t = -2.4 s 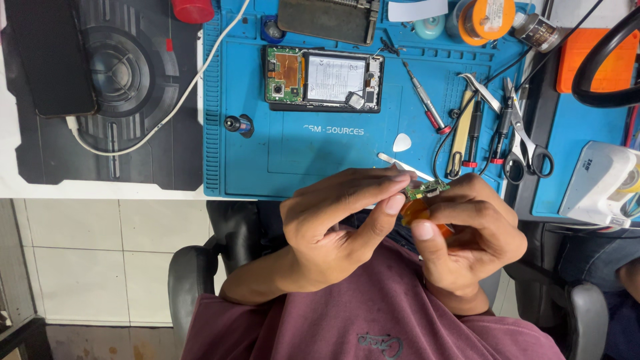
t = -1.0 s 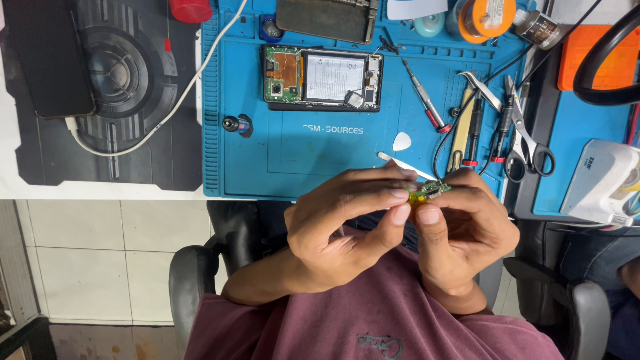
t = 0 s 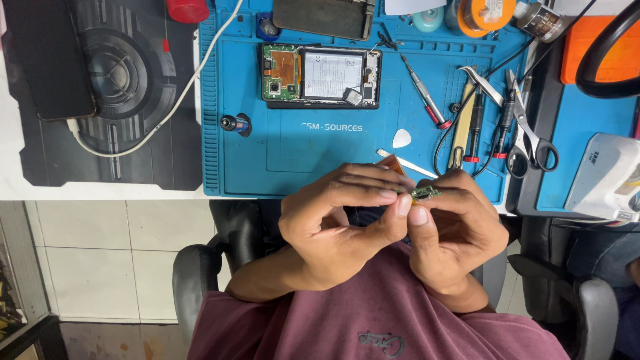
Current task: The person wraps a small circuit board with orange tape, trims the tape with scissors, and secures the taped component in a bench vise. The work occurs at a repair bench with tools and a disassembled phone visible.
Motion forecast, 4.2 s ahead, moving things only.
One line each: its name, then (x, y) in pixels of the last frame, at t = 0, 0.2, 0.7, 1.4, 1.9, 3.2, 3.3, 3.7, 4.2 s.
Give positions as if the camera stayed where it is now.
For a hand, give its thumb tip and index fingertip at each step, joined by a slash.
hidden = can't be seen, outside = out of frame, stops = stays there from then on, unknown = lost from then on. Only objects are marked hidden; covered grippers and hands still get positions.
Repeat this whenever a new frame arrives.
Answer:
small green circuit board: (421, 193) (417, 194) (415, 199) (418, 189) (421, 190) (419, 189) (419, 190) (417, 186) (417, 175)
roll of orange tape: (395, 170) (393, 169) (397, 171) (397, 165) (397, 166) (395, 163) (394, 163) (394, 177) (394, 194)
left hand: (407, 198)/(387, 192) (402, 197)/(384, 192) (402, 201)/(384, 192) (398, 193)/(388, 185) (403, 196)/(392, 188) (405, 196)/(388, 187) (408, 199)/(388, 191) (402, 192)/(384, 182) (401, 181)/(387, 174)
right hand: (413, 201)/(417, 196) (407, 201)/(414, 196) (403, 203)/(413, 202) (402, 199)/(417, 194) (410, 202)/(420, 196) (412, 192)/(417, 194) (411, 195)/(418, 194) (408, 194)/(412, 189) (404, 190)/(409, 181)

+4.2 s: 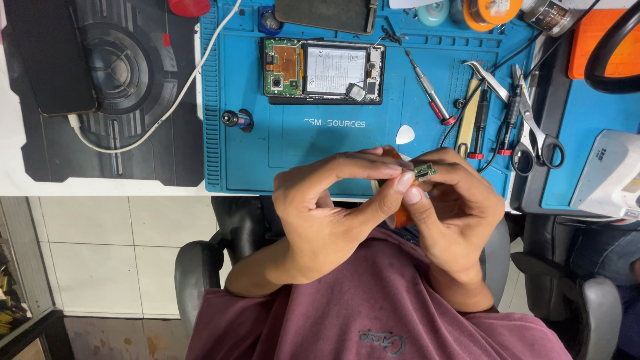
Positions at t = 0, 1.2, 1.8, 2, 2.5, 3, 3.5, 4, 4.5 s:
small green circuit board: (421, 172) (421, 186) (431, 200) (429, 198) (433, 188) (433, 183) (433, 177) stops
roll of orange tape: (397, 191) (398, 176) (405, 179) (402, 175) (415, 211) (417, 206) (421, 200) (424, 197) (424, 194)
left hand: (405, 178)/(391, 171) (416, 198)/(405, 174) (427, 213)/(420, 185) (424, 213)/(417, 187) (413, 202)/(406, 183) (415, 191)/(405, 183) (412, 187)/(405, 178) (404, 179)/(404, 167) (402, 181)/(405, 165)
right hand: (407, 187)/(413, 178) (442, 194)/(447, 174) (462, 202)/(453, 181) (452, 202)/(462, 168) (425, 211)/(430, 202) (426, 205)/(430, 199) (425, 201)/(433, 192) (422, 194)/(432, 187) (428, 193)/(435, 185)

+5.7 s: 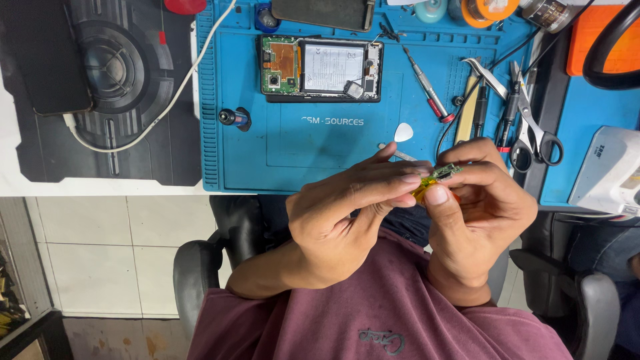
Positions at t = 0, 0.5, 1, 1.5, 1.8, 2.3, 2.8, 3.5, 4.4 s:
small green circuit board: (436, 176) (434, 177) (433, 178) (435, 180) (433, 180) (428, 179) (422, 189) (404, 181) (407, 183)
roll of orange tape: (425, 196) (424, 197) (418, 197) (416, 200) (414, 201) (424, 204) (433, 207) (399, 192) (402, 191)
left hand: (407, 189)/(411, 173) (407, 188)/(410, 174) (402, 186)/(406, 175) (407, 189)/(408, 186) (420, 212)/(410, 186) (422, 199)/(409, 179) (411, 193)/(398, 184) (403, 183)/(388, 169) (396, 188)/(391, 168)
right hand: (432, 184)/(438, 179) (431, 185)/(438, 180) (430, 184)/(434, 181) (430, 184)/(440, 175) (429, 185)/(442, 174) (427, 185)/(433, 173) (413, 195)/(431, 186) (404, 193)/(425, 179) (404, 188)/(428, 175)

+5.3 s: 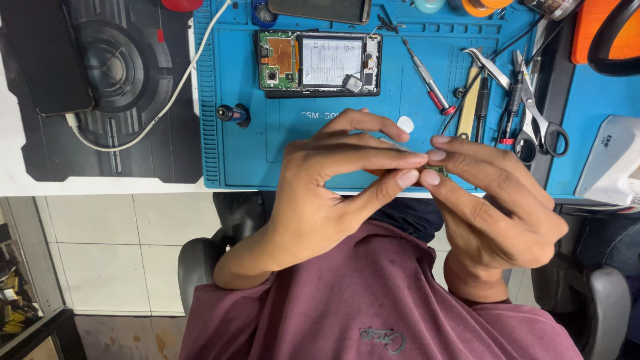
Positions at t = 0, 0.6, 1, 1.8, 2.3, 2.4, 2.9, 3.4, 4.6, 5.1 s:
small green circuit board: (421, 171) (418, 169) (426, 179) (417, 196) (413, 200) (413, 195) (408, 188) (419, 194) (407, 190) (410, 169)
roll of orange tape: (391, 176) (400, 183) (416, 190) (390, 199) (396, 170) (395, 168) (383, 188) (394, 191) (389, 181) (378, 188)
left hand: (411, 178)/(417, 163) (414, 187)/(420, 151) (418, 205)/(429, 163) (399, 215)/(411, 174) (396, 224)/(406, 185) (396, 219)/(403, 181) (394, 208)/(396, 182) (398, 222)/(402, 199) (403, 213)/(397, 183) (400, 186)/(402, 157)
right hand: (414, 173)/(430, 164) (427, 175)/(435, 166) (436, 178)/(449, 169) (385, 246)/(447, 153) (392, 215)/(439, 161) (391, 213)/(443, 154) (386, 223)/(442, 164) (414, 209)/(420, 197) (405, 180)/(423, 173) (414, 168)/(423, 155)

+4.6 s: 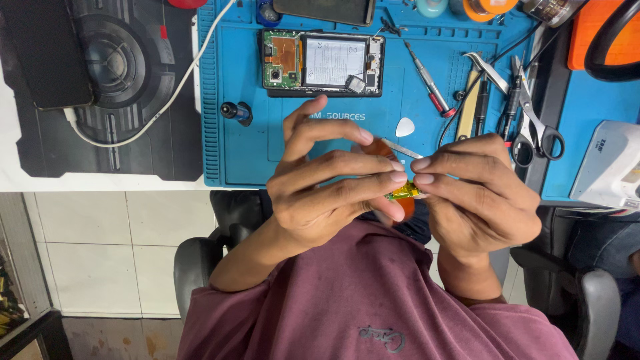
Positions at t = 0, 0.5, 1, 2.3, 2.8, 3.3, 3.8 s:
small green circuit board: (409, 190) (412, 170) (405, 163) (393, 162) (393, 180) (400, 192) (398, 150)
roll of orange tape: (391, 181) (380, 188) (374, 185) (374, 196) (373, 199) (385, 234) (388, 195)
left hand: (404, 214)/(400, 183) (402, 186)/(405, 157) (386, 174)/(395, 154) (383, 179)/(390, 150) (383, 204)/(399, 170) (378, 208)/(388, 198) (370, 158)/(384, 148)
right hand: (407, 181)/(425, 173) (416, 168)/(425, 156) (405, 168)/(410, 159) (418, 164)/(410, 154) (416, 183)/(406, 164) (399, 181)/(409, 171) (430, 191)/(444, 134)

